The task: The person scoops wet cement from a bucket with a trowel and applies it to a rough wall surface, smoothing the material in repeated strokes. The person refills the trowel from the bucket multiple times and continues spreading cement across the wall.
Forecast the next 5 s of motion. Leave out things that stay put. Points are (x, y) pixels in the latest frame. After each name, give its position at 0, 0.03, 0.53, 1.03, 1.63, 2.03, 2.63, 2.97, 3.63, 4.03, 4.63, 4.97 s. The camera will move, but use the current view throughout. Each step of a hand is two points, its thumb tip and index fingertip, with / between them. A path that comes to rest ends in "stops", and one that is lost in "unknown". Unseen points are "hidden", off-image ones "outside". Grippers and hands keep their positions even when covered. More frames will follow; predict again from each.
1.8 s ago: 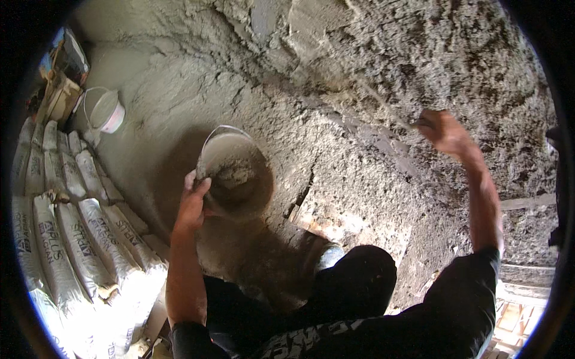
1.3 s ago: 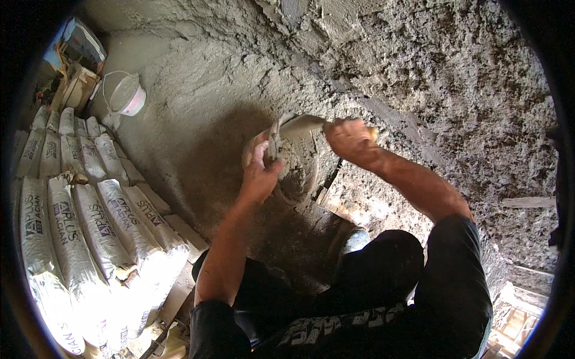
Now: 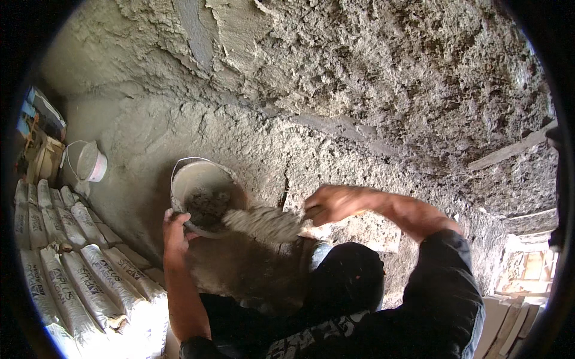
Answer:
metal trowel with yellow handle: (268, 223) (281, 215) (322, 144) (230, 210) (242, 203) (245, 203) (241, 205) (254, 215) (232, 204) (232, 206) (325, 18) (271, 164)
cement-coated pink plastic bucket: (207, 197) (207, 197) (220, 190) (227, 199) (231, 202) (230, 204) (229, 207) (232, 207) (227, 201) (211, 207) (195, 193) (215, 191)
left hand: (187, 215)/(182, 206) (187, 214)/(181, 206) (207, 202)/(198, 195) (215, 223)/(210, 204) (224, 228)/(221, 214) (229, 232)/(224, 220) (223, 233)/(218, 224) (236, 240)/(229, 230) (220, 228)/(211, 218) (196, 227)/(187, 219) (187, 219)/(178, 207) (206, 212)/(197, 203)
right hand: (310, 218)/(307, 213) (326, 214)/(320, 210) (368, 151)/(375, 152) (256, 227)/(251, 216) (268, 219)/(267, 211) (267, 223)/(271, 216) (281, 226)/(284, 220) (274, 226)/(278, 218) (262, 216)/(263, 206) (269, 208)/(269, 202) (395, 42)/(396, 45) (318, 159)/(318, 153)

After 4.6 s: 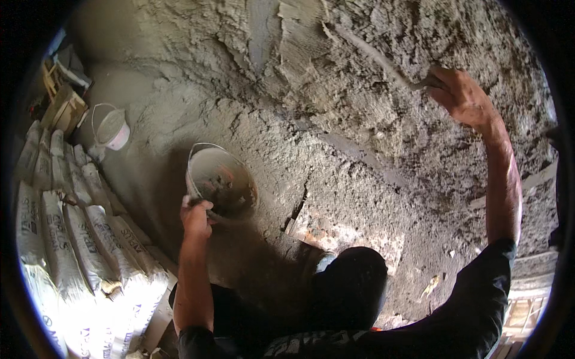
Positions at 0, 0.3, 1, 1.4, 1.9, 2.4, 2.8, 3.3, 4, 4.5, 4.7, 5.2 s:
metal trowel with yellow handle: (377, 57) (301, 172) (238, 146) (234, 152) (223, 167) (225, 156) (207, 165) (234, 165) (236, 176) (302, 170) (316, 169) (318, 190)
cement-coated pink plastic bucket: (222, 184) (240, 187) (218, 160) (220, 170) (204, 160) (178, 153) (174, 160) (187, 159) (230, 167) (140, 167) (135, 177) (136, 174)
left hand: (209, 206)/(201, 194) (230, 204)/(223, 194) (196, 199)/(187, 188) (201, 201)/(193, 188) (204, 195)/(194, 176) (200, 193)/(190, 184) (180, 204)/(170, 186) (204, 199)/(194, 192) (222, 195)/(215, 184) (135, 184)/(136, 182) (129, 191)/(135, 194) (142, 218)/(143, 222)
right hand: (427, 89)/(428, 90) (344, 176)/(344, 171) (273, 158)/(267, 137) (272, 177)/(261, 157) (263, 176)/(255, 158) (243, 170)/(245, 160) (246, 176)/(252, 163) (260, 176)/(262, 168) (263, 205)/(267, 190) (343, 186)/(332, 182) (361, 181)/(363, 178) (387, 190)/(375, 181)

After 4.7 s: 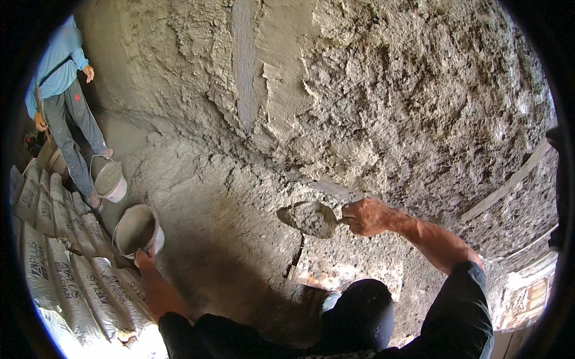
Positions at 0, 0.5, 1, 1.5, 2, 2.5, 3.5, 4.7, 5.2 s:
metal trowel with yellow handle: (311, 219) (315, 239) (341, 124) (317, 144) (280, 130) (343, 157) (304, 225) (293, 197) (365, 228)
left hand: (132, 245)/(137, 247) (147, 271)/(147, 274) (178, 229)/(180, 226) (241, 266)/(235, 254) (246, 269)/(239, 255) (247, 265)/(241, 252) (260, 263)/(254, 253) (239, 272)/(234, 259) (229, 274)/(224, 261)
right hand: (353, 223)/(354, 221) (376, 230)/(364, 224) (394, 133)/(390, 136) (316, 177)/(320, 179) (288, 155)/(296, 158) (355, 184)/(361, 185) (320, 247)/(320, 243) (284, 227)/(285, 230) (341, 248)/(345, 244)

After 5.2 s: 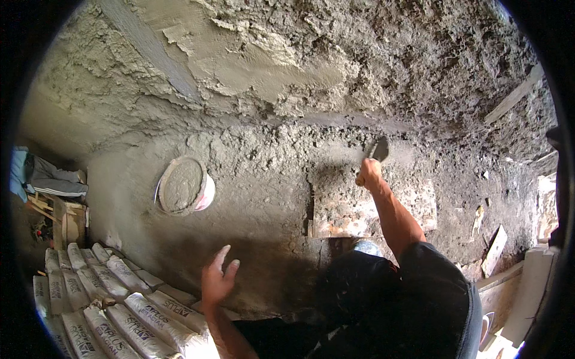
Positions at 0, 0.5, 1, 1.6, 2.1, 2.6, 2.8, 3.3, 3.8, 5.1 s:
metal trowel with yellow handle: (378, 151) (259, 152) (309, 148) (260, 147) (244, 164) (328, 174) (383, 180) (344, 162) (233, 219) (230, 235)
white and pink plastic bucket: (185, 187) (185, 187) (185, 187) (185, 187) (185, 187) (184, 188) (185, 187) (206, 223) (231, 246) (233, 246)
left hand: (238, 263)/(229, 249) (242, 267)/(231, 253) (237, 268)/(225, 252) (248, 259)/(237, 246) (238, 258)/(228, 247) (175, 213)/(189, 210) (172, 217)/(181, 206) (201, 257)/(211, 237) (195, 262)/(209, 255) (197, 254)/(205, 253)
right hand: (358, 180)/(362, 175) (249, 186)/(256, 186) (294, 184)/(300, 181) (249, 183)/(256, 175) (245, 198)/(248, 192) (342, 211)/(344, 203) (384, 225)/(387, 216) (371, 206)/(371, 191) (286, 214)/(283, 205) (272, 236)/(272, 223)

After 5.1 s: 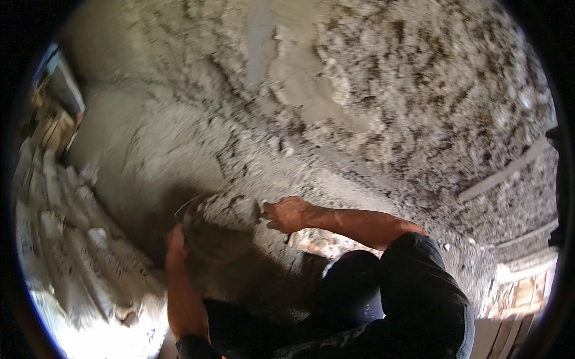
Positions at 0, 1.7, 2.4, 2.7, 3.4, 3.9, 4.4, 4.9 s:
metal trowel with yellow handle: (234, 211) (239, 211) (355, 57) (344, 78) (244, 232) (243, 216) (379, 194) (328, 188)
white and pink plastic bucket: (218, 228) (230, 224) (224, 223) (228, 218) (229, 225) (221, 223) (217, 221) (232, 213)
left hand: (180, 222)/(185, 226) (196, 217)/(199, 219) (180, 216)/(183, 221) (187, 204)/(190, 210) (201, 210)/(203, 210) (179, 218)/(184, 221) (167, 214)/(169, 223) (187, 210)/(188, 213)
right hand: (272, 225)/(274, 216) (278, 224)/(275, 211) (412, 64)/(401, 52) (403, 81)/(404, 77) (272, 242)/(273, 230) (284, 229)/(283, 220) (404, 200)/(401, 200) (371, 191)/(367, 184)

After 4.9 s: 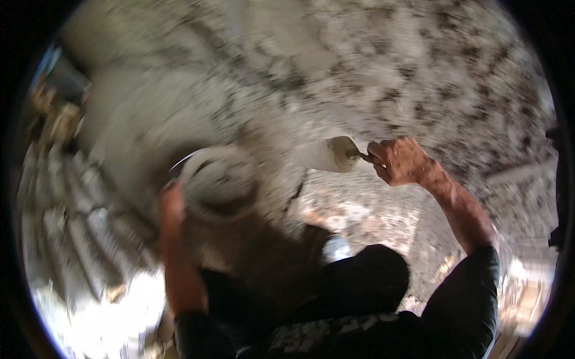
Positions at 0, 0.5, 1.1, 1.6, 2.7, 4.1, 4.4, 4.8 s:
metal trowel with yellow handle: (327, 154) (226, 182) (241, 196) (254, 204) (262, 170) (325, 217) (464, 96) (453, 189)
white and pink plastic bucket: (219, 183) (229, 191) (230, 191) (209, 189) (233, 189) (207, 203) (206, 208) (225, 182)
left hand: (179, 181)/(181, 184) (193, 182)/(194, 182) (197, 184)/(197, 183) (169, 184)/(173, 187) (201, 177)/(199, 175) (197, 230)/(202, 235) (197, 230)/(201, 232) (220, 207)/(215, 203)
right hand: (382, 161)/(377, 152) (272, 172)/(263, 164) (272, 216)/(274, 202) (315, 209)/(318, 205) (295, 175)/(288, 169) (385, 230)/(378, 220) (508, 121)/(508, 122) (505, 219)/(502, 204)

